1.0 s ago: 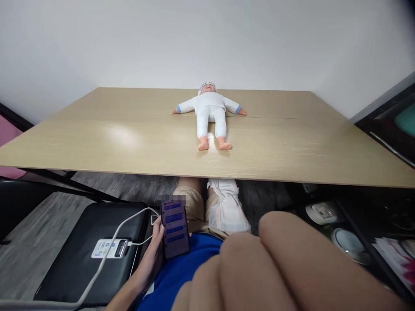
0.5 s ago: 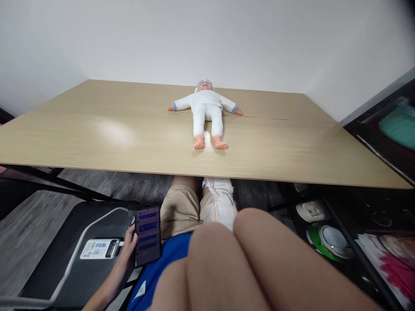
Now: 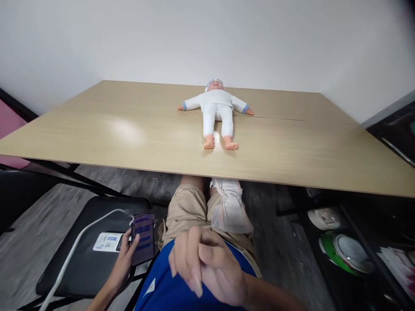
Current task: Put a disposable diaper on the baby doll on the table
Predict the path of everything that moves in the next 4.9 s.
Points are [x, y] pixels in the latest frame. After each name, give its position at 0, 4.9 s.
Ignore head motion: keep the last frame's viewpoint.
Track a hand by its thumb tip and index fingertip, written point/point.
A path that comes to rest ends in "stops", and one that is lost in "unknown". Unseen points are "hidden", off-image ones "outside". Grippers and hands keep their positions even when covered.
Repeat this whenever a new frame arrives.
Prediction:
white disposable diaper: [229, 206] [212, 175]
smartphone: [143, 238] [135, 191]
left hand: [141, 234]/[137, 226] [205, 180]/[204, 187]

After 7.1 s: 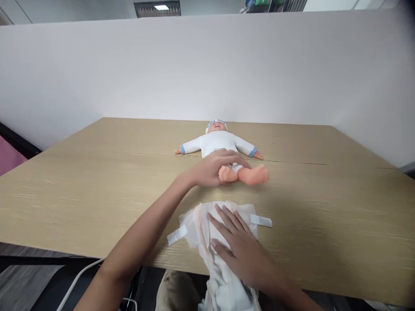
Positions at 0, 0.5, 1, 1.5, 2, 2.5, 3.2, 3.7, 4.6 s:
baby doll in white outfit: [219, 148] [214, 139] [214, 139] [218, 155] [218, 155] [218, 155] [217, 150] [217, 162] [216, 166]
white disposable diaper: [222, 253] [219, 216] [217, 186] [219, 187] [219, 187] [219, 188] [218, 155] [217, 170] [219, 176]
left hand: [236, 180]/[249, 173] [227, 149]/[232, 136] [226, 160]/[234, 145] [200, 201]/[212, 192] [186, 195]/[207, 195] [211, 208]/[209, 187] [211, 135]/[207, 142] [207, 150]/[203, 158] [240, 171]/[235, 159]

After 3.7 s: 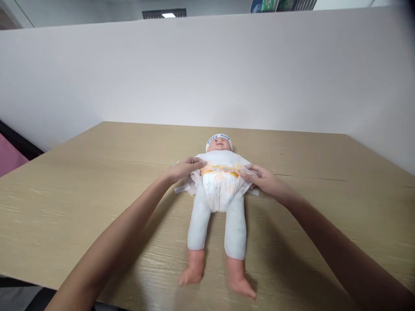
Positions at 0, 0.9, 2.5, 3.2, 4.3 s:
baby doll in white outfit: [219, 177] [219, 182] [219, 192] stops
white disposable diaper: [219, 187] [222, 194] [218, 197] [215, 194] [223, 195]
left hand: [209, 164]/[204, 172] [246, 190]/[240, 174] [206, 165]/[198, 173] [203, 169]/[199, 168] [217, 217]/[213, 213]
right hand: [241, 175]/[241, 174] [252, 175]/[259, 187] [201, 175]/[211, 183] [225, 177]/[225, 179] [227, 218]/[226, 213]

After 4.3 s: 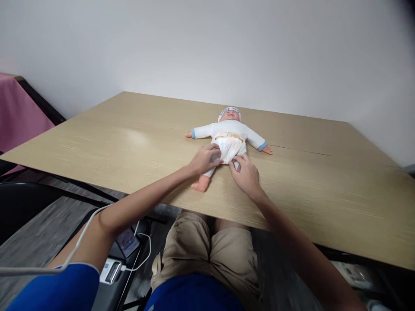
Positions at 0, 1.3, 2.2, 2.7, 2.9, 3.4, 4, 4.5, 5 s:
baby doll in white outfit: [229, 140] [229, 140] [229, 140] [227, 143] [228, 143] [261, 245] [221, 283] [218, 276] [218, 276]
white disposable diaper: [229, 148] [227, 149] [228, 145] [227, 147] [228, 147] outside outside outside outside
left hand: [223, 161]/[220, 160] [223, 154]/[220, 155] [218, 150]/[214, 152] [209, 138]/[206, 126] [209, 136]/[207, 129] [213, 256]/[211, 231] [179, 308]/[180, 273] [148, 275]/[151, 276] [121, 236]/[116, 243]
right hand: [230, 163]/[229, 162] [234, 155]/[237, 162] [242, 154]/[242, 159] [246, 143]/[253, 136] [246, 139]/[250, 139] [271, 206]/[261, 191] [229, 244]/[223, 232] [246, 249]/[242, 244] [218, 277]/[213, 277]

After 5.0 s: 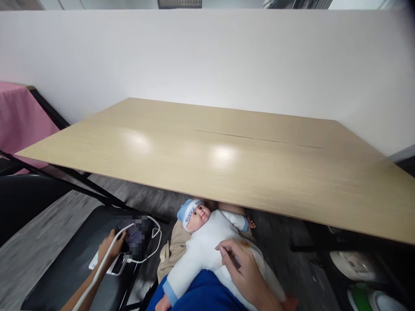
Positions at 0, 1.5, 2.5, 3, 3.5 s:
white disposable diaper: [250, 263] [250, 263] [250, 263] [250, 263] [253, 285]
left hand: [126, 230]/[121, 237] [121, 232]/[121, 234] [145, 250]/[139, 264] [213, 264]/[215, 261] [240, 269]/[241, 255]
right hand: [222, 250]/[217, 252] [234, 246]/[232, 255] [238, 248]/[235, 253] [251, 242]/[250, 236] [244, 236]/[241, 239]

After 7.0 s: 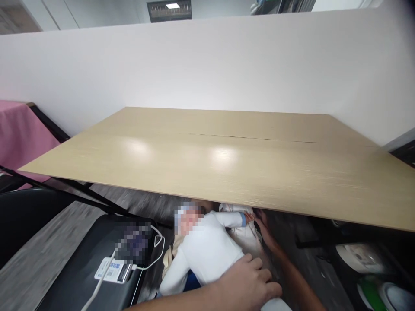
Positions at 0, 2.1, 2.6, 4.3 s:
baby doll in white outfit: [220, 259] [238, 209] [237, 197] [227, 133]
left hand: [271, 310]/[272, 293] [203, 190]/[202, 178] [202, 183]/[192, 177] [203, 131]/[198, 126]
right hand: [253, 212]/[254, 206] [279, 199]/[283, 198] [270, 188]/[276, 187] [250, 133]/[255, 132]

